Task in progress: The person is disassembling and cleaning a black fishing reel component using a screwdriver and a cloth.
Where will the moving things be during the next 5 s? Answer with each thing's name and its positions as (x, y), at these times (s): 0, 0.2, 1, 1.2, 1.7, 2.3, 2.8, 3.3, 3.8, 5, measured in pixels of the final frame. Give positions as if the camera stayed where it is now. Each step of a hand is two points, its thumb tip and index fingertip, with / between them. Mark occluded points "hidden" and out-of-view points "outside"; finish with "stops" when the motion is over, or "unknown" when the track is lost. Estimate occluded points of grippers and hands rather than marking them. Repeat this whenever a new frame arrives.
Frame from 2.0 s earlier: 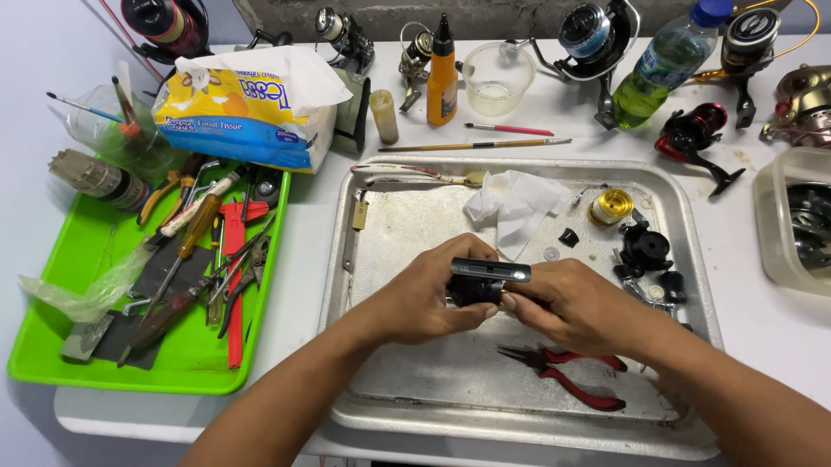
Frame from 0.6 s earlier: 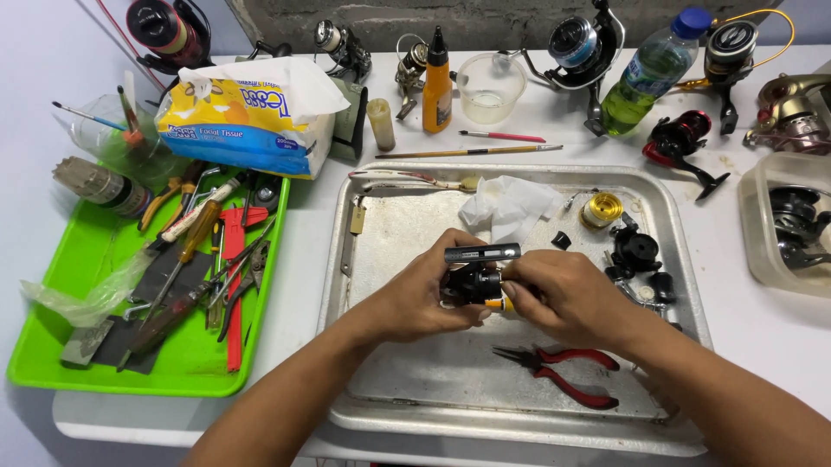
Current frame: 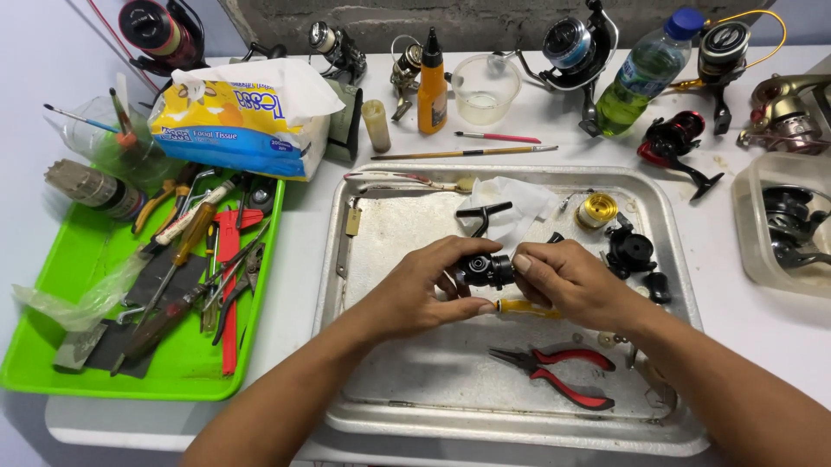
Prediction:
left hand: (491, 305)/(499, 241) (492, 304)/(494, 257) (489, 303)/(493, 256) (488, 298)/(492, 253) (489, 300)/(493, 254) (486, 294)/(494, 249) (488, 295)/(495, 249) (486, 295)/(494, 250) stops
right hand: (519, 257)/(523, 297) (514, 265)/(520, 306) (514, 272)/(511, 291) (512, 279)/(508, 282) (515, 278)/(507, 282) (508, 284)/(502, 277) (511, 280)/(500, 276) (510, 276)/(508, 285) (507, 283)/(503, 276) (508, 288)/(502, 279)

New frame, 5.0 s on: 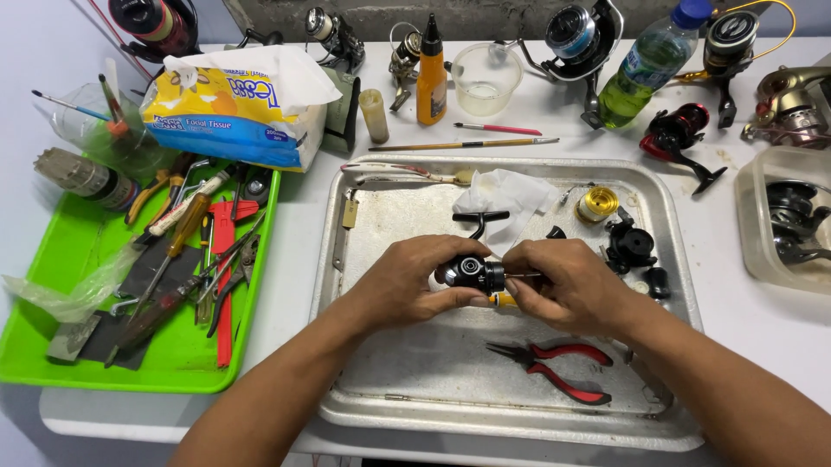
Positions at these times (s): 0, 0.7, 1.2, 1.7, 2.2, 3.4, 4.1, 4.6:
black fishing reel body: (471, 272) (473, 274) (470, 271) (470, 269) (472, 254) (444, 256) stops
white tissue cloth: (510, 200) (510, 200) (510, 200) (510, 200) (510, 200) (470, 243) (479, 260) (520, 238)
left hand: (487, 298)/(490, 248) (487, 300)/(490, 246) (484, 293)/(488, 243) (479, 297)/(486, 243) (459, 246)/(470, 222) (471, 283)/(466, 194) (462, 254)/(472, 196) (456, 282)/(459, 186)
right hand: (506, 281)/(501, 273) (510, 278)/(497, 271) (509, 271)/(504, 280) (504, 270)/(505, 277) (514, 261)/(511, 246) (488, 257)/(473, 210) (492, 282)/(501, 243) (526, 256)/(535, 244)

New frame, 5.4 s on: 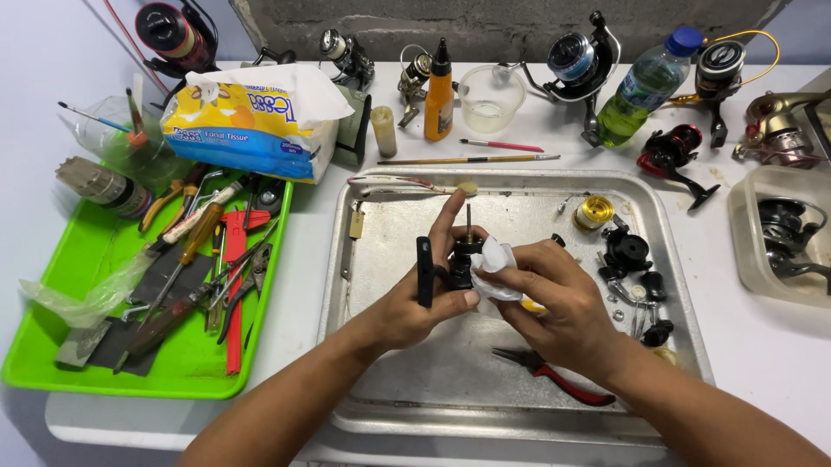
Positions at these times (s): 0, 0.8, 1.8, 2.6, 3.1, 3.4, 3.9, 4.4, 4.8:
black fishing reel body: (460, 269) (464, 271) (468, 270) (463, 269) (456, 260) (459, 266) (458, 261) (470, 305) (449, 255)
white tissue cloth: (495, 269) (501, 265) (515, 269) (502, 279) (501, 278) (498, 273) (518, 263) (483, 264) (517, 245)
left hand: (475, 301)/(458, 193) (482, 299)/(464, 198) (470, 300)/(462, 196) (473, 298)/(452, 186) (457, 285)/(439, 177) (472, 293)/(451, 188) (458, 290)/(448, 191) (467, 312)/(467, 210) (452, 269)/(425, 173)
right hand: (496, 289)/(484, 271) (509, 287)/(492, 257) (522, 278)/(504, 257) (503, 296)/(487, 275) (508, 293)/(494, 264) (506, 292)/(486, 265) (527, 269)/(521, 237) (485, 294)/(472, 272) (535, 247)/(520, 232)

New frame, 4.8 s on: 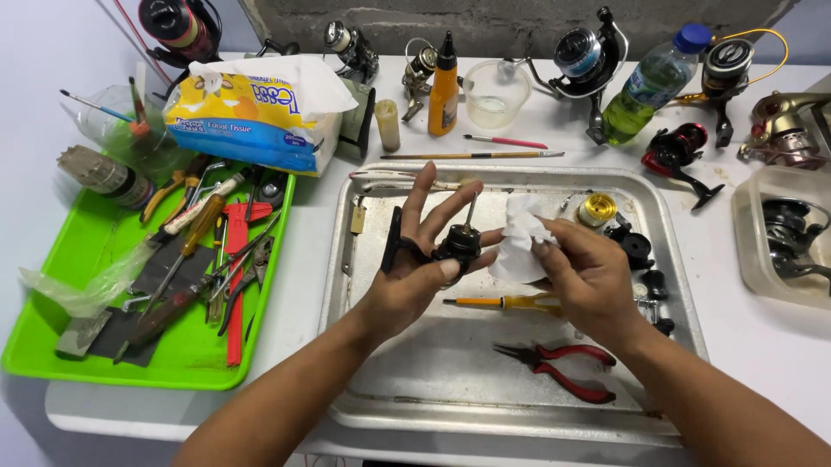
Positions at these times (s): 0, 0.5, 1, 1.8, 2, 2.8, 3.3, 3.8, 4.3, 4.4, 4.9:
black fishing reel body: (453, 252) (469, 303) (481, 292) (462, 299) (450, 300) (424, 268) (472, 272) (481, 278) (484, 269) (486, 279) (498, 280)
white tissue cloth: (521, 243) (483, 272) (495, 268) (495, 267) (487, 274) (455, 292) (518, 280) (524, 273) (529, 280) (531, 282) (524, 280)
left hand: (455, 265)/(429, 169) (469, 272)/(458, 187) (465, 257)/(502, 212) (488, 262)/(497, 244) (485, 264)/(484, 267) (448, 225)/(487, 252) (461, 236)/(500, 255) (502, 298)/(498, 223) (498, 291)/(480, 208) (497, 303)/(497, 214) (481, 284)/(489, 203)
right hand: (539, 245)/(524, 229) (489, 329)/(462, 277) (486, 325)/(479, 274) (508, 265)/(503, 247) (503, 278)/(500, 260) (457, 338)/(456, 289) (494, 295)/(492, 267) (492, 302)/(480, 261) (492, 295)/(501, 272) (479, 321)/(481, 277) (482, 311)/(481, 290)

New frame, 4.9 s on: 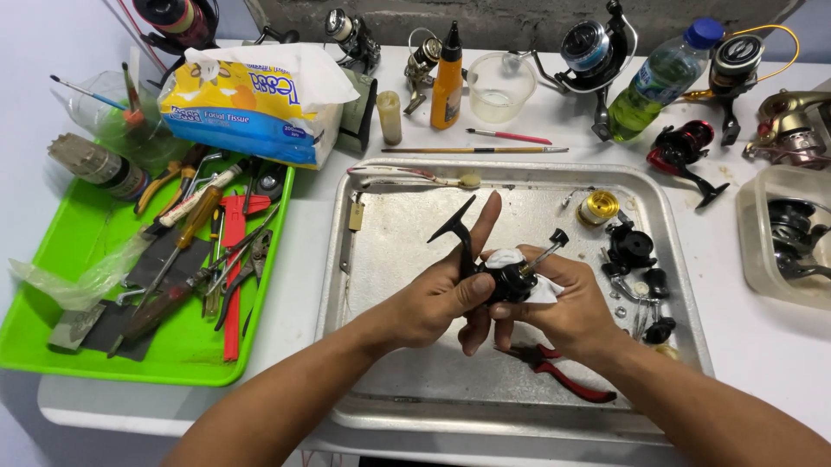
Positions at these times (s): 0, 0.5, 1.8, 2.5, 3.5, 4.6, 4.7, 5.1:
black fishing reel body: (503, 280) (489, 259) (475, 265) (497, 263) (486, 255) (491, 265) (493, 266) (489, 258)
white tissue cloth: (530, 280) (536, 277) (499, 272) (502, 276) (518, 277) (507, 244) (506, 244) (518, 255)
left hand: (487, 284)/(495, 201) (497, 276)/(487, 221) (473, 235)/(493, 229) (482, 251)/(514, 227) (463, 245)/(492, 228) (494, 297)/(500, 215) (496, 296)/(503, 214) (493, 284)/(508, 206)
right hand: (485, 311)/(485, 289) (495, 282)/(496, 259) (505, 281)/(501, 268) (497, 287)/(493, 271) (515, 260)/(504, 241) (509, 271)/(500, 232) (513, 271)/(499, 234) (524, 267)/(508, 251)

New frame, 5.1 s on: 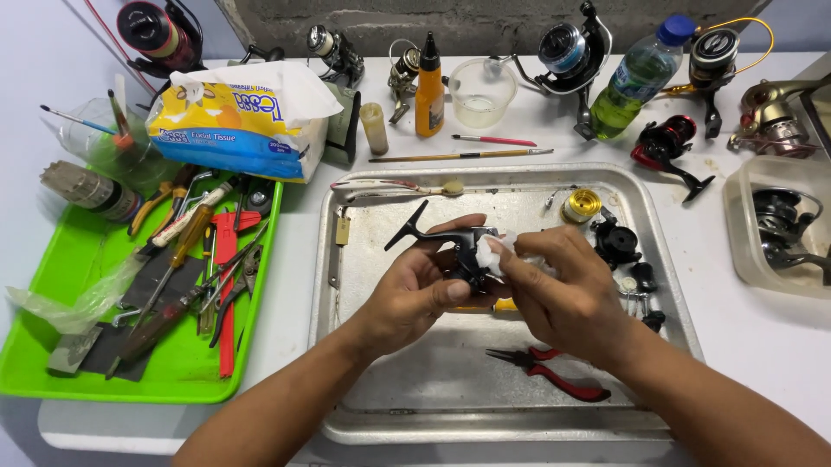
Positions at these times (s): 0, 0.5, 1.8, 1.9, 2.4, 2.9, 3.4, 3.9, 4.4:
black fishing reel body: (470, 259) (468, 273) (474, 267) (474, 262) (453, 249) (475, 255) (445, 243) (470, 259) (465, 260)
white tissue cloth: (500, 256) (508, 260) (474, 276) (477, 274) (474, 283) (472, 291) (476, 278) (518, 250) (511, 272)
left hand: (474, 285)/(487, 208) (458, 303)/(496, 237) (474, 303)/(459, 204) (475, 301)/(455, 204) (454, 281)/(430, 189) (462, 298)/(452, 216) (453, 269)/(408, 186) (473, 285)/(460, 226) (466, 274)/(437, 197)
right hand: (507, 267)/(489, 252) (522, 269)/(500, 261) (481, 285)/(478, 274) (481, 289)/(476, 274) (482, 289)/(460, 265) (475, 306)/(455, 261) (486, 294)/(459, 261) (509, 252)/(494, 230) (493, 291)/(491, 276)

